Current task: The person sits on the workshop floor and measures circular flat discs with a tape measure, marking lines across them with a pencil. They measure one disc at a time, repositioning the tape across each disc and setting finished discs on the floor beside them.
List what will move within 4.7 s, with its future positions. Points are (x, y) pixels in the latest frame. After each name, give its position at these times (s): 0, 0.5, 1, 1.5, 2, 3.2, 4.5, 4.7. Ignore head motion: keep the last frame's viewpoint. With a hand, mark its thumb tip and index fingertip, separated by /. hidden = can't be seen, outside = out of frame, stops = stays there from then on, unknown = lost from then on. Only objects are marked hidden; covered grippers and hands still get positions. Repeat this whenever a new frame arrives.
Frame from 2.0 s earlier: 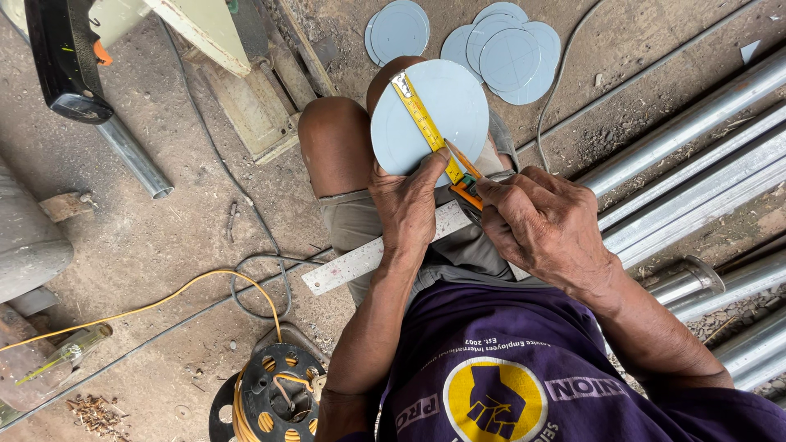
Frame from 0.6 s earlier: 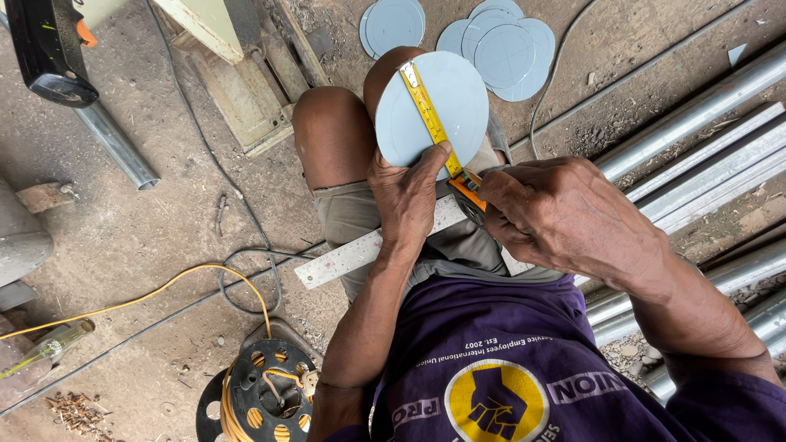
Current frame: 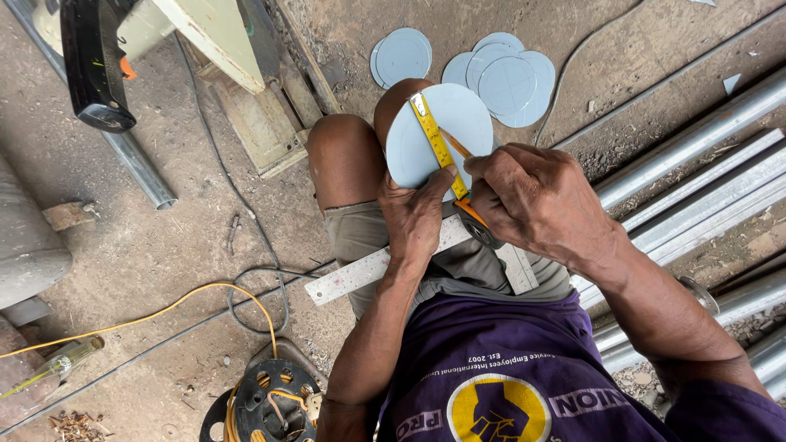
light blue flat disc: (440, 140) (430, 135) (403, 112) (389, 113) (402, 116) (406, 131) (416, 123) (416, 122)
orange and green tape measure: (475, 217) (483, 206) (563, 170) (591, 155) (576, 163) (477, 195) stops
orange pencil: (458, 146) (523, 158) (568, 130) (596, 124) (594, 137) (495, 154) stops
left hand: (451, 170)/(448, 166) (444, 163)/(437, 151) (395, 148)/(398, 131) (321, 137)/(360, 112) (376, 143)/(372, 125) (401, 156)/(389, 138) (404, 154)/(399, 137) (420, 155)/(402, 137)
right hand: (476, 189)/(482, 175) (482, 235)/(509, 172) (558, 191)/(584, 153) (582, 174)/(611, 148) (564, 184)/(595, 150) (476, 223)/(489, 175) stops

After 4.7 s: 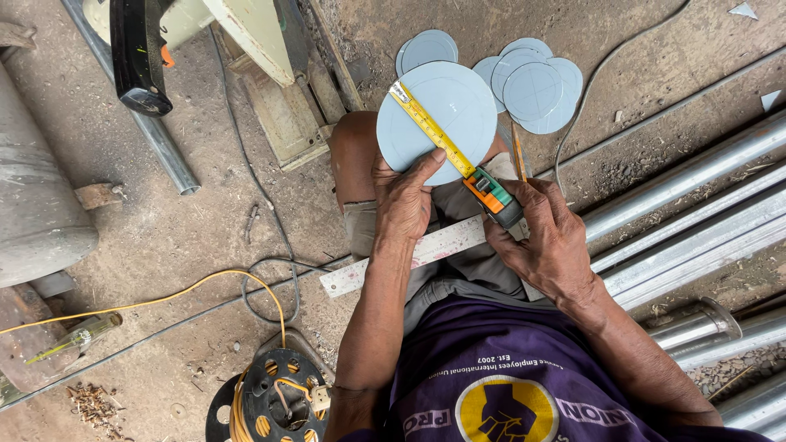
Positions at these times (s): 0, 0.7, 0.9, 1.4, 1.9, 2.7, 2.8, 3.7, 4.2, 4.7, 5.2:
light blue flat disc: (437, 123) (435, 119) (436, 120) (434, 120) (428, 123) (431, 126) (433, 127) (438, 128) (444, 129) (456, 138) (405, 113)
orange and green tape measure: (495, 199) (493, 195) (493, 196) (492, 196) (481, 197) (476, 197) (476, 196) (478, 204) (486, 208) (481, 228) (435, 241)
orange pencil: (518, 156) (518, 153) (519, 153) (519, 154) (513, 160) (475, 162) (470, 159) (450, 131) (501, 141) (549, 150) (463, 105)
left hand: (439, 156)/(423, 137) (377, 147)/(399, 123) (376, 149)/(401, 125) (442, 154)/(417, 130) (436, 149)/(412, 130) (437, 153)/(418, 140) (440, 153)/(421, 140) (444, 154)/(435, 144) (450, 155)/(431, 138) (451, 165)/(432, 139) (390, 182)/(393, 166)
right hand: (489, 227)/(509, 177) (487, 222)/(510, 178) (489, 223)/(510, 178) (487, 225)/(508, 178) (473, 236)/(503, 183) (491, 199)/(491, 188) (491, 205)/(489, 188) (480, 184)/(470, 152) (502, 194)/(516, 192) (520, 137)/(514, 123) (454, 132)/(454, 114)

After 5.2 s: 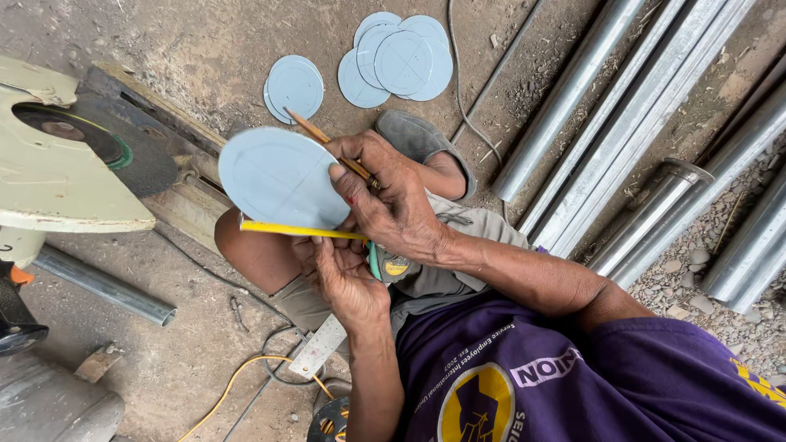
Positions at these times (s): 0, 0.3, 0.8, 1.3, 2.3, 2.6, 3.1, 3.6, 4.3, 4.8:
light blue flat disc: (285, 180) (366, 73) (414, 72) (409, 62) stops
light blue flat disc: (296, 86) (296, 86) (296, 86) (296, 86) (322, 105) (313, 108) (306, 133) (303, 134) (264, 119) (237, 66)
orange and green tape measure: (391, 262) (395, 259) (404, 243) (409, 126) (427, 160) (373, 172) (326, 172) (310, 160) (337, 159) (420, 126)
orange pencil: (329, 145) (431, 63) (431, 61) (430, 59) (441, 102) (395, 121) (349, 126) (333, 117) (356, 109) (433, 71)
left hand: (318, 238)/(315, 218) (324, 248)/(330, 239) (334, 227)/(338, 218) (345, 74)/(362, 68) (329, 123)/(307, 54) (327, 132)/(305, 67) (313, 141)/(288, 80) (326, 158)/(313, 92) (240, 100)/(236, 94) (151, 102)/(201, 66)
right hand: (336, 175)/(328, 156) (411, 56)/(403, 49) (422, 45)/(440, 28) (399, 160)/(442, 66) (435, 167)/(457, 111) (384, 192)/(399, 129) (333, 204)/(350, 131) (315, 192)/(333, 123) (336, 175)/(353, 108) (429, 140)/(434, 62)

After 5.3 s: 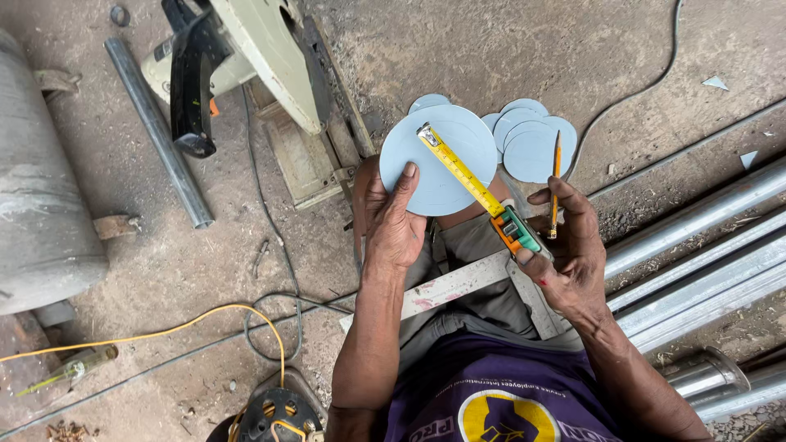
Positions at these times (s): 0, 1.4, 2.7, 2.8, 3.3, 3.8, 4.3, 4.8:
light blue flat disc: (438, 160) (450, 176) (476, 125) (481, 120) (487, 123) (491, 126) (465, 128) (460, 136)
orange and green tape measure: (518, 235) (505, 242) (510, 205) (514, 199) (515, 199) (505, 203) (497, 207) (490, 211)
orange pencil: (555, 184) (536, 193) (545, 160) (550, 157) (549, 164) (547, 169) (537, 159) (533, 166)
left hand: (411, 172)/(404, 151) (421, 192)/(422, 172) (473, 160)/(454, 128) (481, 155)/(461, 121) (488, 152)/(473, 127) (490, 152)/(474, 129) (465, 156)/(444, 127) (460, 158)/(433, 129)
right hand: (521, 252)/(553, 184) (507, 255)/(536, 192) (510, 216)/(545, 153) (514, 212)/(550, 151) (514, 212)/(547, 159) (494, 224)/(547, 162) (496, 221)/(534, 159) (485, 222)/(526, 165)

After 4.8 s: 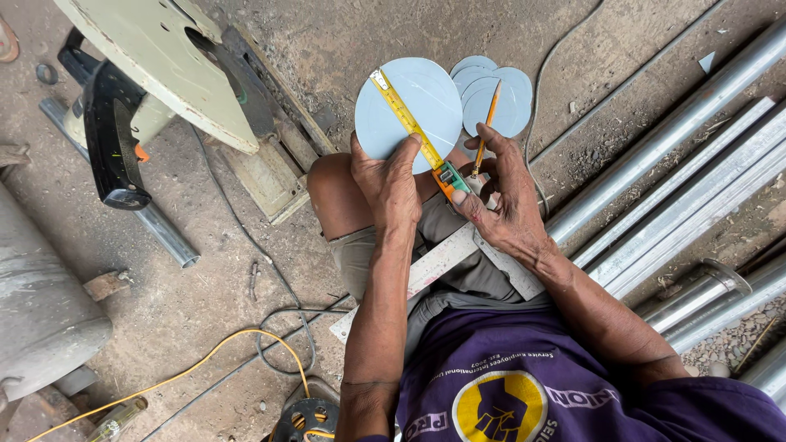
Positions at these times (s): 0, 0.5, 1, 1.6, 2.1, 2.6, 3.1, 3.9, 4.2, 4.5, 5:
light blue flat disc: (409, 115) (400, 138) (400, 142) (400, 143) (401, 143) (402, 142) (405, 142) (399, 151) stops
orange and green tape measure: (456, 184) (452, 204) (454, 205) (458, 203) (460, 205) (459, 204) (459, 208) (450, 213) stops
orange pencil: (486, 129) (501, 134) (475, 165) (478, 168) (482, 172) (481, 173) (482, 177) (456, 186) (450, 189) (422, 157) (405, 127)
left hand: (415, 137)/(382, 115) (406, 159)/(376, 142) (407, 163)/(378, 145) (410, 161)/(379, 147) (409, 163)/(380, 150) (410, 166)/(384, 153) (414, 169)/(382, 154) (406, 170)/(378, 156) (410, 171)/(385, 159) (414, 171)/(388, 158) (414, 166)/(385, 150)
right hand: (453, 196)/(481, 128) (465, 212)/(496, 130) (448, 233)/(466, 170) (456, 227)/(470, 175) (458, 231)/(473, 180) (460, 231)/(474, 180) (453, 241)/(475, 183) (467, 203)/(458, 188) (458, 210)/(452, 193) (441, 188)/(445, 179) (424, 158)/(422, 142)

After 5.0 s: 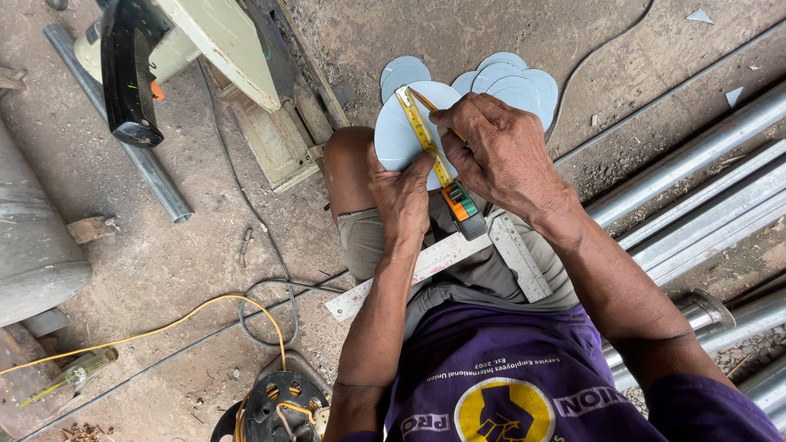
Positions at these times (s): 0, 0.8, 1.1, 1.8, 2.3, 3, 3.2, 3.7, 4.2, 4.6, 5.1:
light blue flat disc: (422, 134) (417, 131) (423, 131) (409, 124) (411, 128) (428, 138) (428, 140) (427, 138) (431, 140) (433, 140) (438, 135)
orange and green tape measure: (463, 209) (467, 202) (496, 197) (552, 178) (556, 180) (496, 198) (487, 198) stops
orange pencil: (432, 108) (487, 158) (519, 162) (574, 147) (579, 150) (513, 159) (501, 156) stops
left hand: (429, 153)/(403, 131) (423, 150)/(397, 134) (397, 141)/(394, 127) (335, 155)/(384, 123) (351, 148)/(381, 126) (360, 144)/(396, 132) (379, 143)/(400, 133) (393, 145)/(398, 132) (378, 146)/(402, 137) (375, 145)/(400, 136) (405, 146)/(408, 132)
right hand: (446, 143)/(448, 127) (451, 239)/(481, 176) (485, 202)/(510, 173) (556, 176)/(572, 146) (562, 177)/(575, 148) (489, 212)/(505, 169) (478, 217)/(493, 167) (479, 220)/(493, 174) stops

